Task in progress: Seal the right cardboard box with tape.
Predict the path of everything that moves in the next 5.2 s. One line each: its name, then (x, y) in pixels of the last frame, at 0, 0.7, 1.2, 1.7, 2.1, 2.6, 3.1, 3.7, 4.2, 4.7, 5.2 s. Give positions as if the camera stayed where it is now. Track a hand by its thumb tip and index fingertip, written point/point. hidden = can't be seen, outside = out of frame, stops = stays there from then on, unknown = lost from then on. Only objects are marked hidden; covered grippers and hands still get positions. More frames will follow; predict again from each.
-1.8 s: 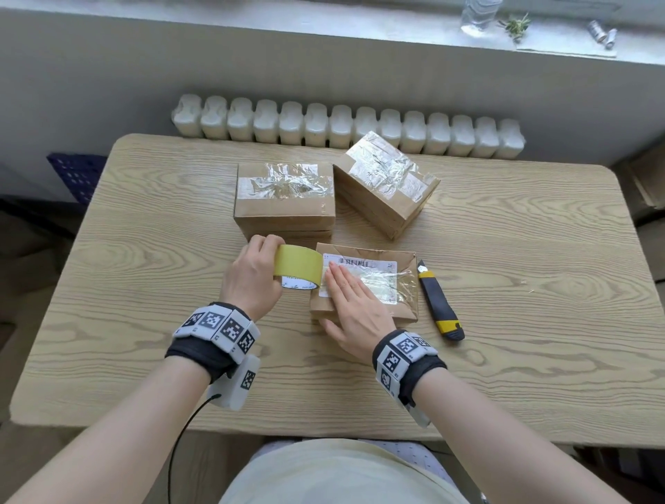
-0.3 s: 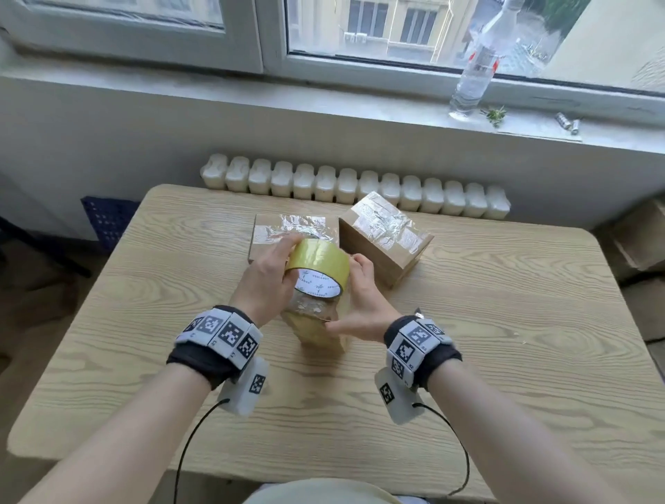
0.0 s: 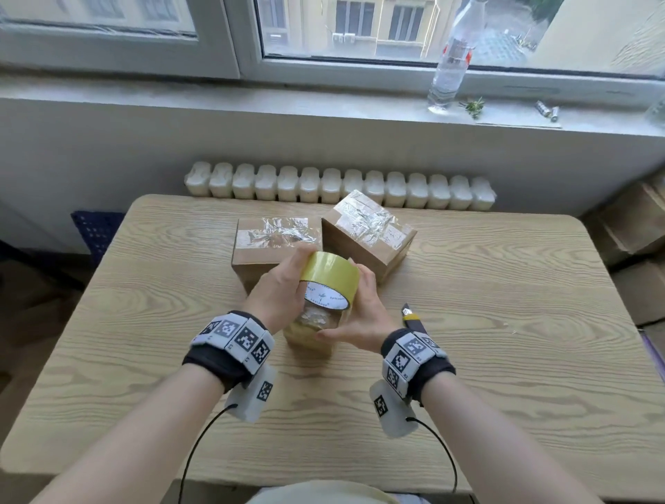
yellow tape roll: (328, 281) (281, 271) (281, 279) (285, 289) (285, 290) (285, 289) (339, 311) (351, 322) (297, 307) stops
taped cardboard box: (314, 322) (338, 300) (339, 300) (341, 298) (340, 299) (341, 305) (336, 331) (339, 330) (352, 326) (352, 321) (347, 320)
left hand: (302, 278)/(318, 248) (245, 281)/(287, 247) (250, 288)/(287, 255) (255, 298)/(285, 260) (254, 296)/(283, 259) (261, 290)/(273, 251) (314, 309)/(333, 272) (324, 326)/(341, 298) (266, 308)/(308, 286) (272, 296)/(302, 278) (314, 314)/(301, 284)
right hand: (315, 336)/(350, 262) (347, 335)/(367, 262) (346, 335)/(368, 260) (306, 334)/(315, 277) (332, 329)/(374, 272) (309, 329)/(321, 249) (348, 365)/(372, 289) (365, 378)/(383, 306) (387, 374)/(399, 301) (351, 353)/(372, 296) (331, 350)/(354, 299)

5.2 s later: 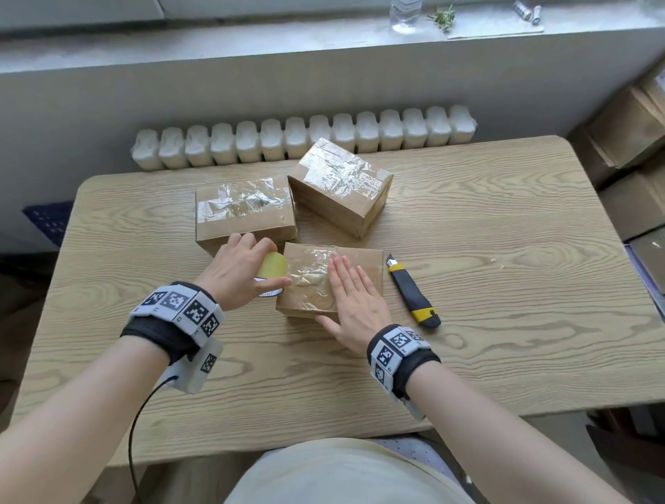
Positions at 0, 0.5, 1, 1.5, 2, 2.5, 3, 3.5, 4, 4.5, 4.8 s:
yellow tape roll: (270, 273) (277, 270) (286, 270) (285, 271) (279, 281) (272, 281) (270, 281) (259, 285) (247, 288) (246, 288) (233, 297)
black and yellow utility knife: (412, 294) (412, 294) (404, 281) (415, 278) (351, 307) (325, 327) (329, 345) (399, 296) (400, 288) (396, 295) (401, 299)
left hand: (290, 281)/(273, 251) (300, 284)/(297, 259) (310, 268)/(304, 258) (297, 269)/(298, 262) (295, 260)/(297, 268) (296, 255)/(298, 264) (293, 255)/(296, 266) (287, 261)/(273, 262) (260, 280)/(245, 283) (255, 288)/(249, 281) (257, 302)/(263, 289)
right hand: (316, 314)/(333, 259) (323, 298)/(328, 264) (400, 286)/(417, 272) (404, 275)/(417, 269) (346, 290)/(346, 282) (320, 306)/(318, 309) (322, 322)/(321, 327) (390, 284)/(394, 273) (396, 294)/(402, 288) (394, 301)/(403, 286) (363, 269)/(374, 239)

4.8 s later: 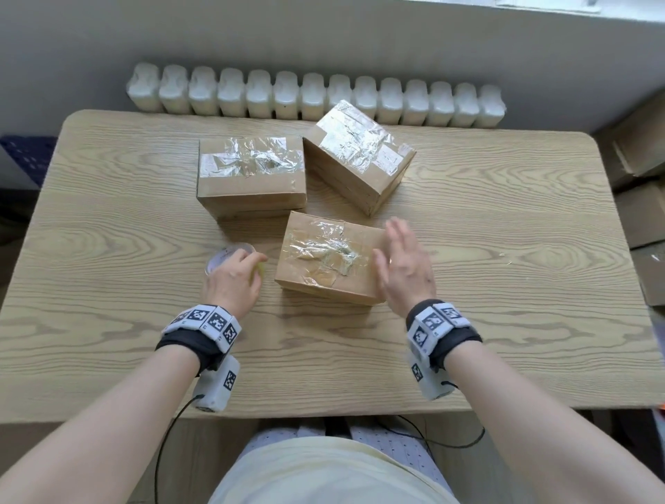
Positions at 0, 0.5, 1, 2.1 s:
yellow tape roll: (232, 263) (235, 275) stops
taped cardboard box: (332, 259) (334, 256) (336, 255) (375, 230)
black and yellow utility knife: (406, 285) (416, 294) stops
left hand: (257, 271)/(264, 258) (261, 288)/(267, 275) (289, 276)/(301, 250) (339, 244)/(336, 211)
right hand: (375, 249)/(389, 219) (317, 288)/(308, 254) (329, 286)/(335, 242) (424, 247)/(424, 216)

